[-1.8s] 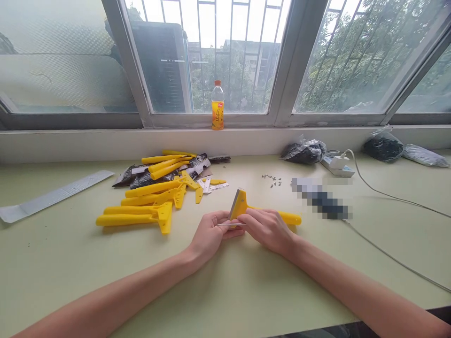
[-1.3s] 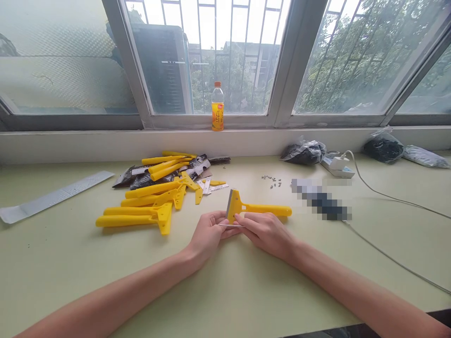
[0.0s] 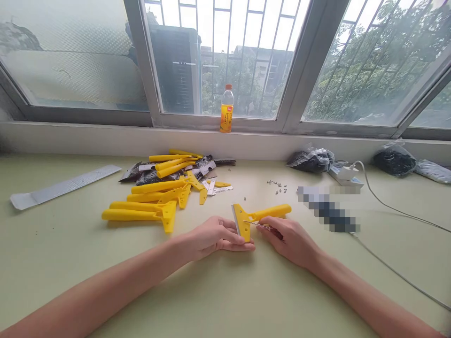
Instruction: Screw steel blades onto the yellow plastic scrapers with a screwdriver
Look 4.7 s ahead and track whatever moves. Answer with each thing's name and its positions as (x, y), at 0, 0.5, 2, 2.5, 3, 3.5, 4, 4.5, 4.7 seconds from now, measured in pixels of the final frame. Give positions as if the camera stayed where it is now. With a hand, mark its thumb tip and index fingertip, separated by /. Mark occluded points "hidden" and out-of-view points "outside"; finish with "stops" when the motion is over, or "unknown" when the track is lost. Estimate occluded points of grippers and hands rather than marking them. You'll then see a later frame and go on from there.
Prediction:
yellow plastic scraper with steel blade: (259, 217) (265, 224) (267, 228) (254, 225) (250, 221) (246, 217) (283, 223) (298, 219) (291, 223)
small screwdriver: (266, 226) (274, 197) (256, 187) (254, 227) (254, 227) (248, 228) (239, 225) (229, 223) (234, 225)
right hand: (262, 227)/(263, 232) (270, 199)/(266, 204) (249, 194)/(250, 196) (246, 233)/(247, 238) (243, 228)/(246, 235) (241, 228)/(242, 235) (243, 227)/(248, 238) (239, 239)/(244, 236) (241, 232)/(245, 236)

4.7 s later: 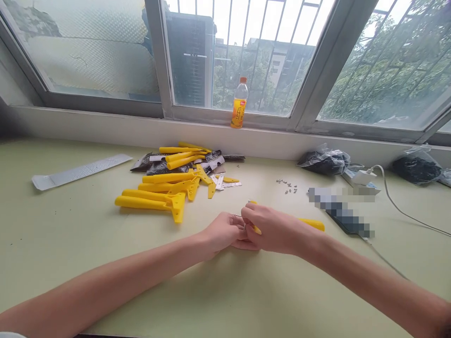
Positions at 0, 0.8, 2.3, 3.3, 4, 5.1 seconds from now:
yellow plastic scraper with steel blade: (304, 223) (295, 220) (298, 222) (276, 216) (276, 217) (261, 213)
small screwdriver: (243, 220) (250, 219) (255, 225) (259, 247) (262, 244) (267, 223)
left hand: (255, 238)/(258, 237) (260, 236)/(258, 235) (264, 233)/(258, 232) (257, 235)/(253, 230) stops
right hand: (250, 227)/(254, 232) (249, 222)/(256, 232) (252, 230)/(256, 239) (252, 244)/(243, 237) (259, 235)/(249, 237) (256, 225)/(258, 233)

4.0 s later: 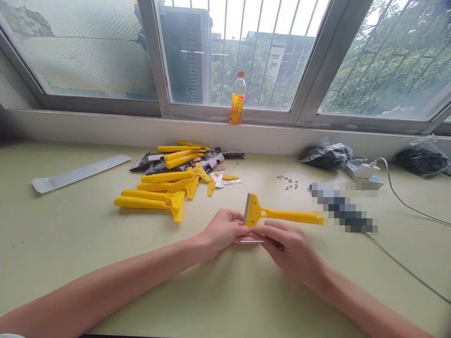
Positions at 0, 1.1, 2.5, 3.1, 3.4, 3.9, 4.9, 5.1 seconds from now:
yellow plastic scraper with steel blade: (276, 214) (261, 211) (267, 211) (267, 209) (258, 198) (250, 188) (257, 193) (257, 193)
small screwdriver: (262, 241) (268, 220) (275, 221) (283, 214) (272, 202) (285, 218) (267, 222) (267, 222)
left hand: (258, 233)/(256, 229) (258, 232)/(259, 229) (262, 231)/(268, 228) (262, 231)/(272, 228) (256, 216)/(259, 216) (243, 205)/(232, 203) (244, 212)/(237, 210) (244, 213)/(236, 211)
right hand: (259, 233)/(249, 234) (256, 222)/(258, 230) (263, 226)/(263, 230) (261, 221)/(285, 227) (252, 208)/(275, 211) (280, 222)/(269, 217) (266, 223)/(260, 223) (265, 222)/(260, 223)

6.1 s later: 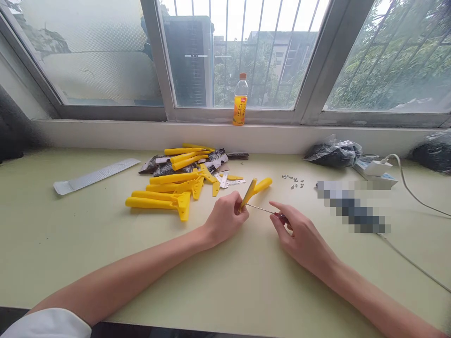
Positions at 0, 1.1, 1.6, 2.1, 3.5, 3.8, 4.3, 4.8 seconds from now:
right hand: (274, 217)/(269, 210) (273, 216)/(273, 219) (275, 213)/(281, 222) (273, 214)/(284, 227) (271, 217)/(278, 224) (269, 218)/(282, 231) stops

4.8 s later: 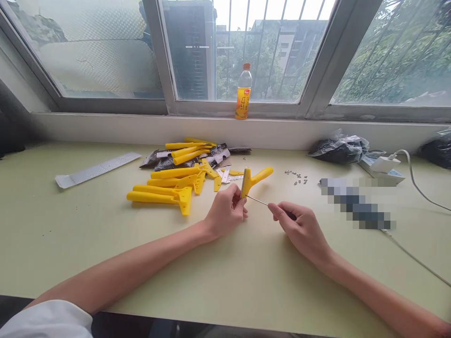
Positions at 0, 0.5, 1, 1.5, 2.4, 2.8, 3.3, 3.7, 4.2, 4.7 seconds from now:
yellow plastic scraper with steel blade: (254, 180) (247, 180) (246, 179) (247, 178) (247, 177) (244, 176) (245, 174) (247, 177) (249, 177) (169, 107)
small screwdriver: (272, 207) (259, 202) (264, 199) (258, 202) (261, 198) (258, 198) (259, 195) (260, 196) (257, 195) (322, 199)
left hand: (249, 200)/(241, 201) (245, 193)/(236, 198) (244, 195)/(237, 199) (242, 192)/(234, 195) (239, 193)/(233, 196) (239, 192)/(233, 195) (241, 192)/(234, 195) (242, 193)/(235, 196) (240, 189)/(231, 192) (166, 122)/(164, 121)
right hand: (271, 205)/(282, 224) (259, 210)/(270, 218) (263, 195)/(266, 210) (254, 204)/(261, 209) (254, 195)/(260, 201) (252, 197)/(262, 206) (256, 194)/(264, 202) (255, 196)/(265, 207) (255, 191)/(259, 202) (321, 204)/(315, 213)

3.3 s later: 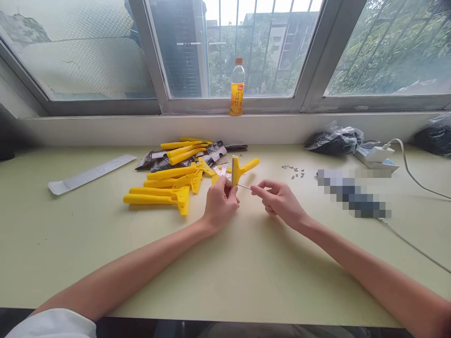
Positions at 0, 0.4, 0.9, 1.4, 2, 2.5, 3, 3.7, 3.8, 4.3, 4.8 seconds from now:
yellow plastic scraper with steel blade: (242, 171) (245, 174) (247, 174) (161, 106) hidden hidden hidden hidden hidden hidden hidden
small screwdriver: (256, 191) (258, 192) (255, 191) (319, 192) (309, 204) (308, 204) (311, 193) (283, 172) (284, 170) (278, 173) (277, 174)
yellow plastic scraper: hidden hidden hidden hidden hidden (192, 167) (189, 157) (290, 211) (294, 207) stops
left hand: (239, 188)/(232, 192) (240, 190)/(233, 194) (238, 186)/(229, 189) (159, 122)/(157, 121) (196, 172)/(198, 165) (197, 171)/(192, 169) (209, 149)/(200, 155) (272, 194)/(261, 202) (249, 169)/(239, 170) (223, 174)/(221, 175) (225, 169)/(222, 174)
right hand: (254, 190)/(262, 198) (253, 193)/(263, 203) (252, 188)/(257, 198) (319, 197)/(313, 206) (311, 207)/(304, 213) (310, 206)/(304, 215) (311, 197)/(298, 200) (281, 176)/(269, 184) (284, 173)/(274, 180) (277, 178)/(269, 184) (277, 179)/(269, 189)

